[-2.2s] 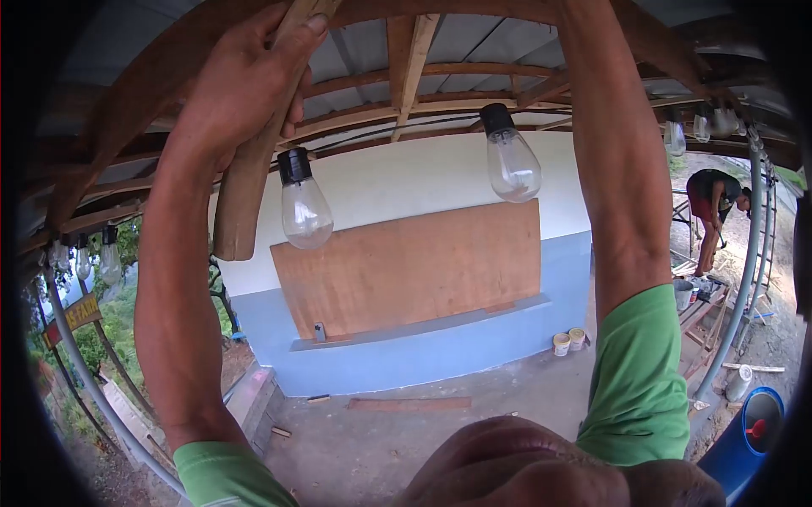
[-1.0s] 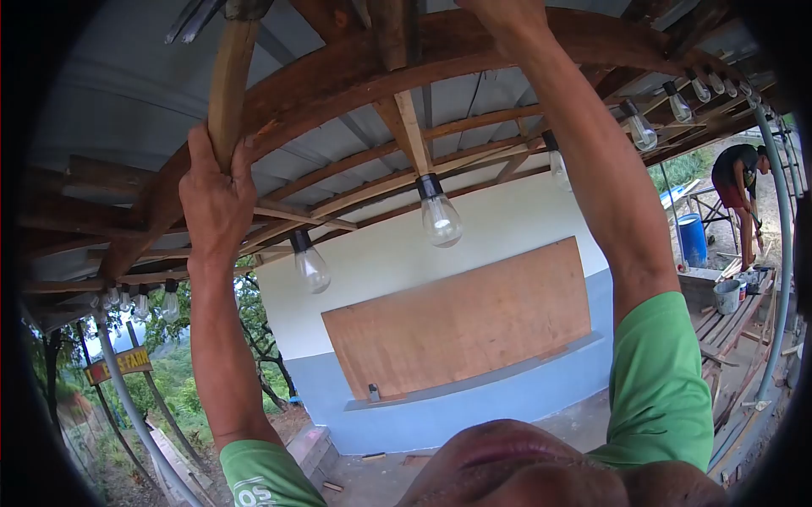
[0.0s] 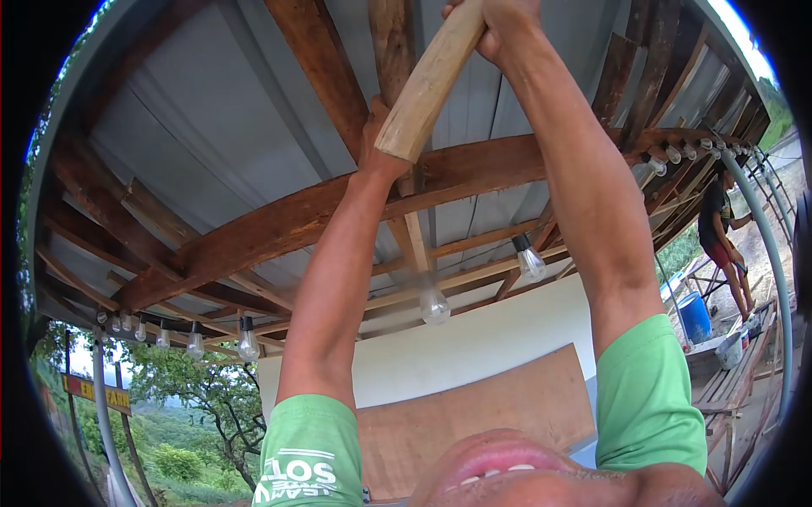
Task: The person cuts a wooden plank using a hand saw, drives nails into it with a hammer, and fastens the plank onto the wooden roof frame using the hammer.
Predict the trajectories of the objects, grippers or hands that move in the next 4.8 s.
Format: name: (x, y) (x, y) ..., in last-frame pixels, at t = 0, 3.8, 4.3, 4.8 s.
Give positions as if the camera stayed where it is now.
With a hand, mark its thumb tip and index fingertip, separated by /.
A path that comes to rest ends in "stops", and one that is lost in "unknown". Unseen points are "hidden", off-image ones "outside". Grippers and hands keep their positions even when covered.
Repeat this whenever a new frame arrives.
claw hammer with wooden handle: (457, 38) (496, 65) (500, 76) (500, 139)
left hand: (424, 126)/(383, 90) (421, 128)/(377, 114) (421, 131)/(376, 114) (418, 133)/(378, 126)
right hand: outside outside outside (499, 17)/(481, 36)

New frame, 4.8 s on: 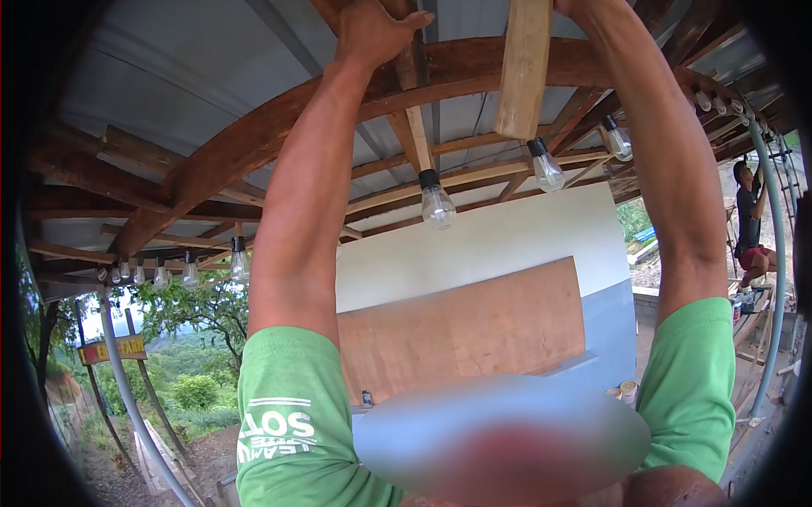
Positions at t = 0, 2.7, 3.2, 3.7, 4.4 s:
claw hammer with wooden handle: (528, 32) hidden hidden (297, 98) (326, 141)

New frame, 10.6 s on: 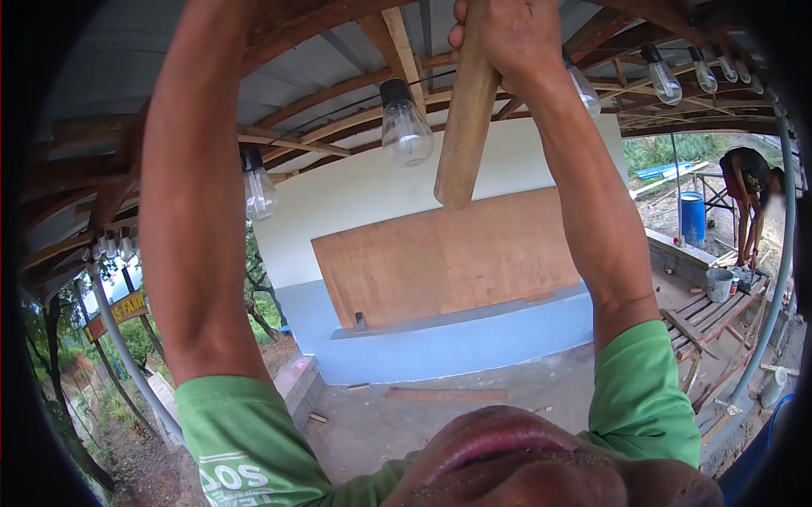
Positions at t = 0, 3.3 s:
claw hammer with wooden handle: (480, 63) (279, 99)

